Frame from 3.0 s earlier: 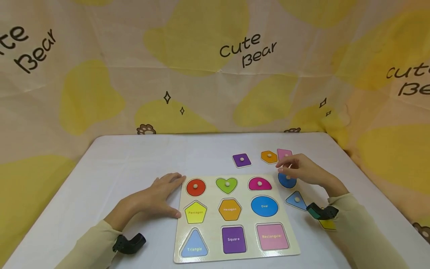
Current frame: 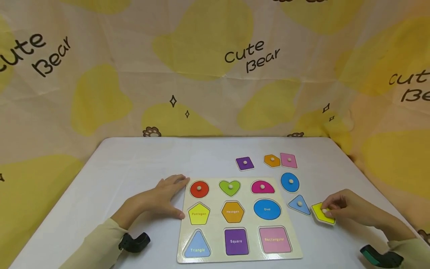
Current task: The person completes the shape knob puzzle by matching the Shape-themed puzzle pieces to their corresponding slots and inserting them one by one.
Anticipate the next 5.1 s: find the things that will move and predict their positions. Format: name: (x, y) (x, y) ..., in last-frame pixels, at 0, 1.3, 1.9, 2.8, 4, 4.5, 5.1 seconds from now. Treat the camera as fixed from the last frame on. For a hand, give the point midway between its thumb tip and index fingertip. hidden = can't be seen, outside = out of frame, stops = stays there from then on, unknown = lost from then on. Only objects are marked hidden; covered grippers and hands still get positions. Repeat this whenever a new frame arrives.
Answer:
yellow pentagon puzzle piece: (323, 214) (276, 194) (260, 190) (241, 189) (211, 195) (205, 194) (199, 202)
right hand: (322, 213) (275, 194) (259, 190) (240, 190) (210, 195) (203, 194) (197, 202)

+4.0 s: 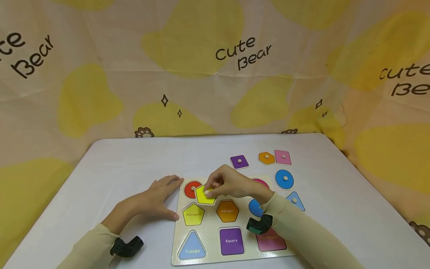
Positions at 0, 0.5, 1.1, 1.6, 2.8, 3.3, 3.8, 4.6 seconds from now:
yellow pentagon puzzle piece: (205, 195) (199, 195) (193, 203) (191, 211) (192, 215) stops
right hand: (203, 195) (196, 195) (190, 203) (189, 211) (189, 216) (189, 216) (188, 215) (213, 173)

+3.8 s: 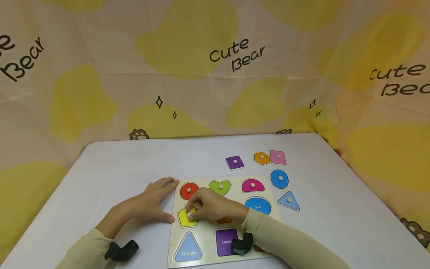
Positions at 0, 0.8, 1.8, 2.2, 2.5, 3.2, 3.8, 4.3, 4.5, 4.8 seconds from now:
orange hexagon puzzle piece: (262, 158) (262, 158) (262, 158) (262, 158) (260, 158) (260, 158) (260, 158) (257, 155) (255, 156) (253, 155)
right hand: (184, 217) (208, 174) (255, 142) (258, 153) (260, 157) (260, 157) (259, 156) (257, 153) (254, 153) (252, 153)

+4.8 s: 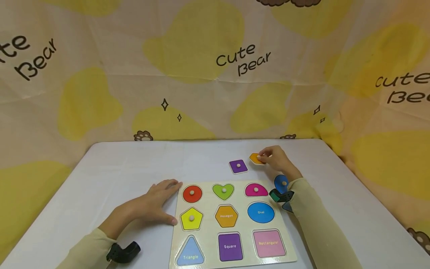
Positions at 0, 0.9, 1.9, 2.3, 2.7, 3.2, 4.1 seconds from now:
orange hexagon puzzle piece: (257, 158) (248, 161) (236, 173) (229, 174) (228, 183) (229, 186) (226, 194)
right hand: (256, 157) (247, 160) (234, 172) (227, 174) (227, 182) (227, 186) (224, 193)

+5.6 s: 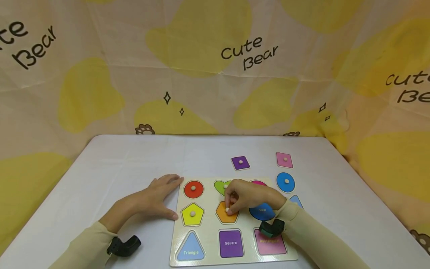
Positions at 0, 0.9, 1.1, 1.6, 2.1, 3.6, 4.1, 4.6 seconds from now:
right hand: (224, 212) (224, 201) (230, 194) (251, 182) (269, 173) (284, 183) (284, 182) (281, 180)

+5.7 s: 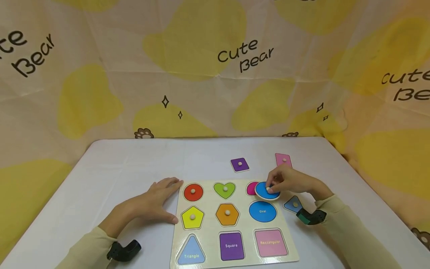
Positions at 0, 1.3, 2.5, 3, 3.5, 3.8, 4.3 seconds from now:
blue oval puzzle piece: (267, 191) (262, 209) stops
right hand: (265, 191) (258, 210) (259, 212) (259, 212) (258, 212) (258, 209) (261, 195)

